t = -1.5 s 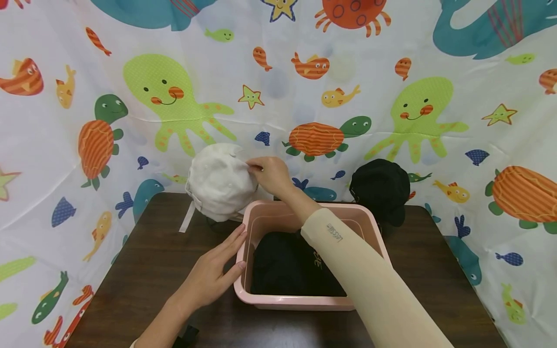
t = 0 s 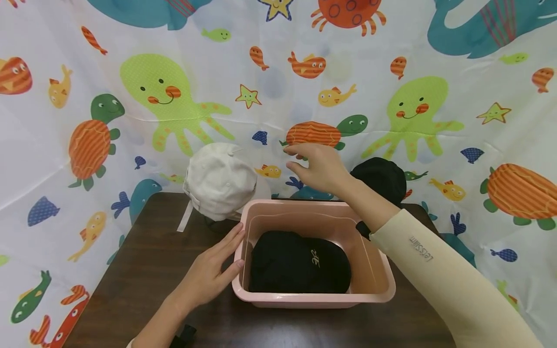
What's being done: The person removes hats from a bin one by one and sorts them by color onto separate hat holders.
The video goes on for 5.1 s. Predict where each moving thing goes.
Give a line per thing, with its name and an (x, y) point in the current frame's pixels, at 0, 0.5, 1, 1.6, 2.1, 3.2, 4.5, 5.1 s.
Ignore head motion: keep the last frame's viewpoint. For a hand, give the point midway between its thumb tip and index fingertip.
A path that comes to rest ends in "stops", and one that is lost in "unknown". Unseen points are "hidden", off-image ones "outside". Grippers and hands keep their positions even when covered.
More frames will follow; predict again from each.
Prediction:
right hand: (280, 158) (296, 166) (305, 191) (312, 214) (309, 228) (304, 244) (291, 261) (292, 260)

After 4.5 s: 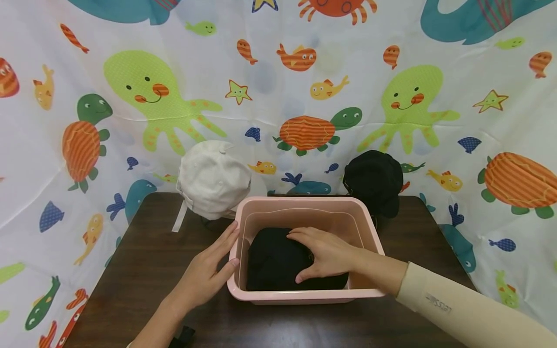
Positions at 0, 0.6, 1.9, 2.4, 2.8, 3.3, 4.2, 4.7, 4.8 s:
black cap with gold logo: (284, 261) (286, 261) (290, 262) (290, 259) (290, 256) (295, 249) (302, 241) (305, 235) (305, 233)
right hand: (286, 258) (287, 258) (293, 250) (295, 243) (298, 239) (305, 229) (314, 220) (319, 213) (320, 212)

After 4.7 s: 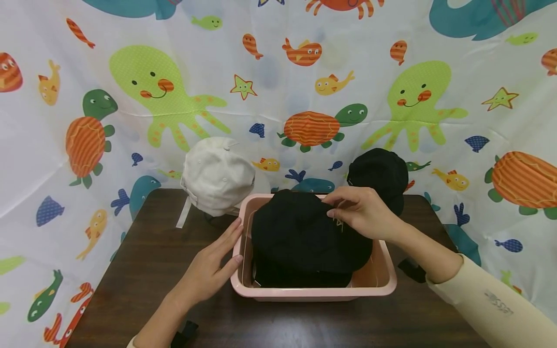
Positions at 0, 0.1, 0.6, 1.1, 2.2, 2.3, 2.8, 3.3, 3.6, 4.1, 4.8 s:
black cap with gold logo: (310, 232) (311, 231) (318, 221) (333, 208) (375, 170) (379, 167) (391, 157) (398, 156) (401, 157) (402, 162) (396, 168)
right hand: (323, 211) (325, 209) (333, 201) (350, 188) (407, 150) (410, 147) (424, 137) (430, 136) (432, 137) (431, 143) (423, 149)

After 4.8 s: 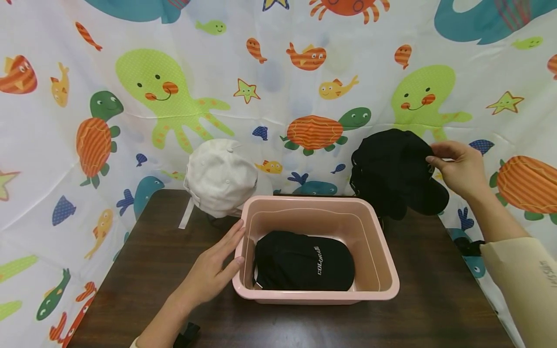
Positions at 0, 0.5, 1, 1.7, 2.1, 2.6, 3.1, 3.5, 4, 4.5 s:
black cap with gold logo: (399, 170) (393, 175) (390, 177) (386, 181) stops
right hand: (427, 152) (419, 157) (417, 160) (414, 168) (412, 171) (412, 172) (416, 171) (420, 172) (405, 179) (370, 201)

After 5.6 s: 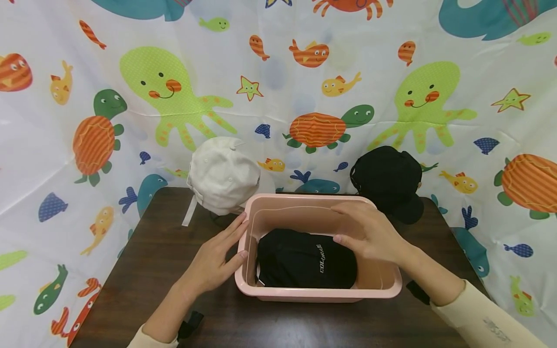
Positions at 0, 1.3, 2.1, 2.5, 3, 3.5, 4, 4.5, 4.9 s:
right hand: (329, 225) (298, 244) (294, 254) (296, 253) (298, 253) (300, 252) (305, 249) (310, 242) (314, 237)

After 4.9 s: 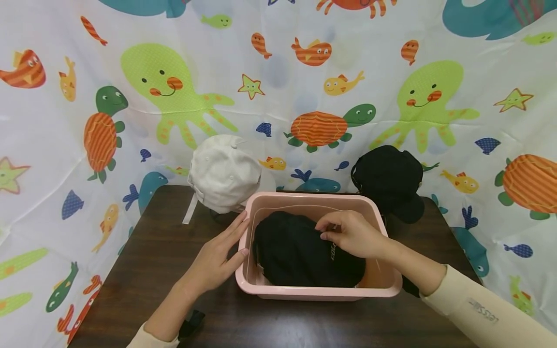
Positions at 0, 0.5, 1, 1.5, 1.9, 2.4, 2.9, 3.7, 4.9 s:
black cap with white lettering: (306, 250) (309, 246) (315, 238) (321, 229) (327, 218) (339, 203) (356, 185) (388, 165) (403, 156)
right hand: (315, 236) (319, 230) (329, 220) (337, 210) (345, 199) (362, 183) (384, 166) (424, 143) (438, 135)

